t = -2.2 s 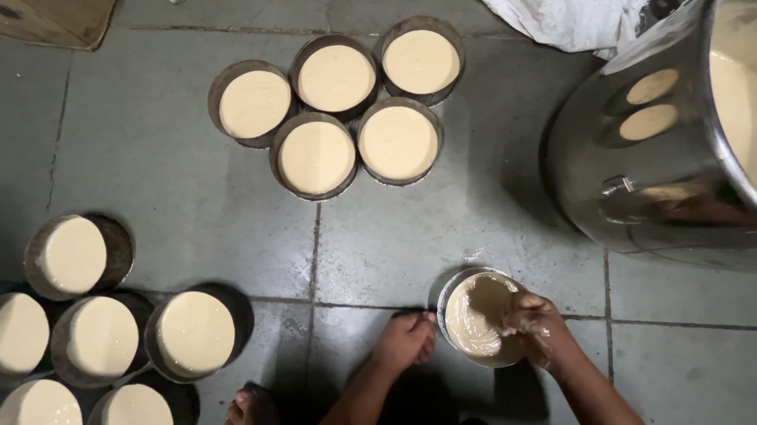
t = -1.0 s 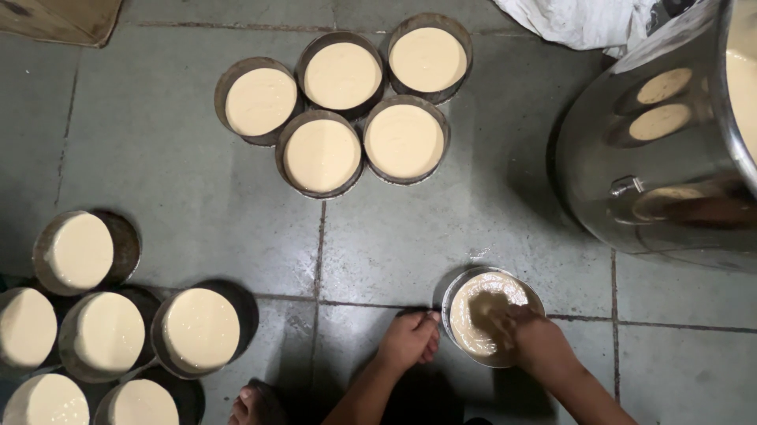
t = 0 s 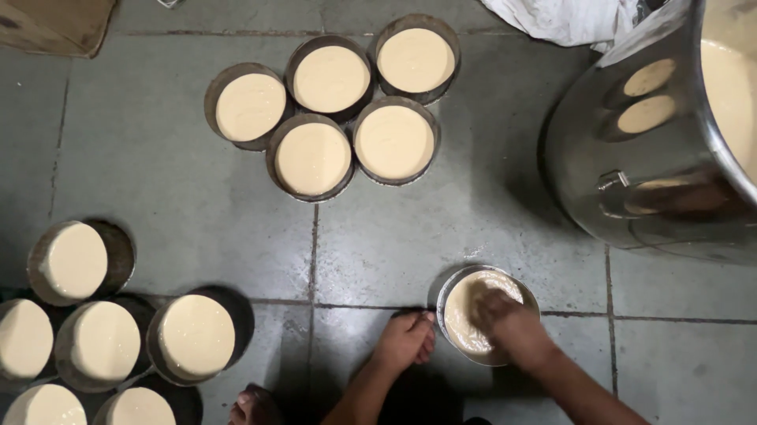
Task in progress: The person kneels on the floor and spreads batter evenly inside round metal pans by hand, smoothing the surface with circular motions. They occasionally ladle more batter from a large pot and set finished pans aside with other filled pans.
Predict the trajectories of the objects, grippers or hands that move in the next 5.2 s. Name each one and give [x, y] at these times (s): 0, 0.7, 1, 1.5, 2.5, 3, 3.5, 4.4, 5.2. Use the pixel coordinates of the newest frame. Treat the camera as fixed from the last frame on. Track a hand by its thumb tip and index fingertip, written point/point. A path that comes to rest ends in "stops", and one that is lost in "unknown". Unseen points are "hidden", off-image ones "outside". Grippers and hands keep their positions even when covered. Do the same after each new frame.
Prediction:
right hand: [482, 325]/[476, 308] [507, 323]/[490, 295] [488, 329]/[469, 309] [490, 329]/[472, 307] [514, 342]/[499, 322] [483, 307]/[474, 301] [541, 305]/[534, 329] outside outside

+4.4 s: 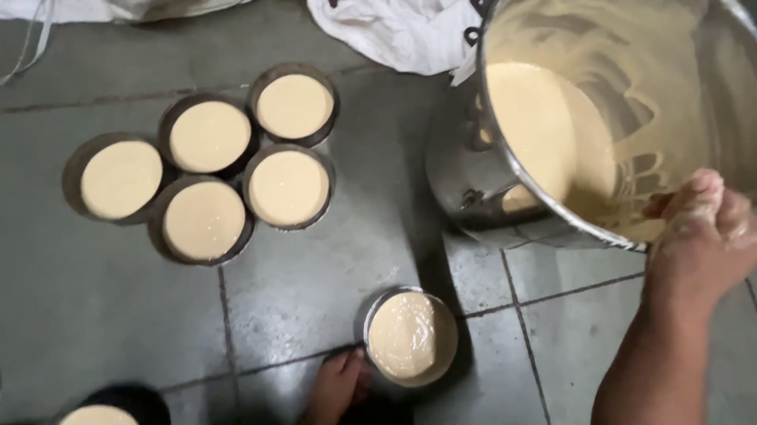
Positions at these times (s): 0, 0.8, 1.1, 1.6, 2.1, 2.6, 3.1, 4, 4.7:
right hand: [710, 182]/[677, 201] [693, 270]/[680, 239] [702, 284]/[683, 257] outside/[734, 229] [588, 245]/[603, 207] [554, 215]/[624, 174] [501, 307]/[472, 317] [430, 341]/[436, 340] [440, 353]/[420, 336]

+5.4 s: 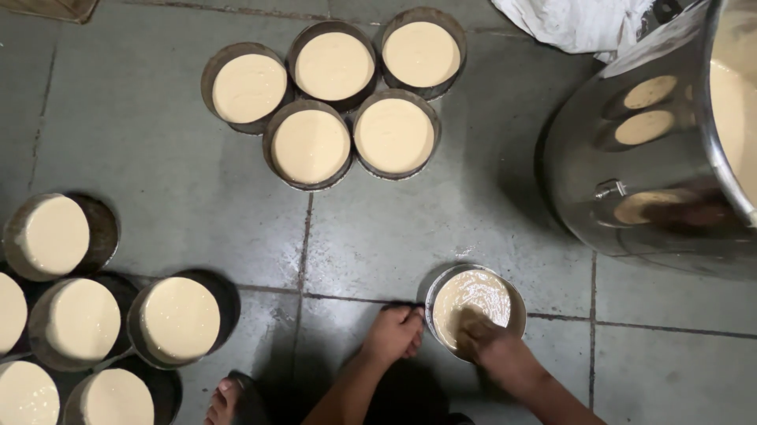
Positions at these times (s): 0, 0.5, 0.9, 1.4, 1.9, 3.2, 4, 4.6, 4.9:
right hand: [477, 348]/[465, 334] [477, 350]/[464, 334] [495, 334]/[473, 307] [492, 340]/[473, 311] [499, 345]/[470, 318] [516, 307]/[509, 314] outside outside outside

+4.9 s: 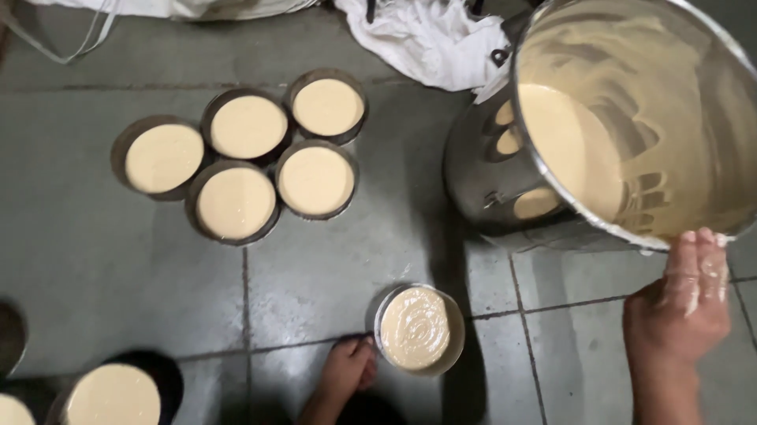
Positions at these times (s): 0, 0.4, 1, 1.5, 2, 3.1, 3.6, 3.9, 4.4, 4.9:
right hand: [687, 272]/[682, 240] [576, 331]/[557, 312] [424, 357]/[406, 333] [426, 352]/[409, 317] [443, 345]/[425, 317] [439, 372]/[423, 340] [399, 350]/[394, 345] [451, 308]/[448, 311] [441, 331]/[441, 321] [435, 339]/[428, 328]

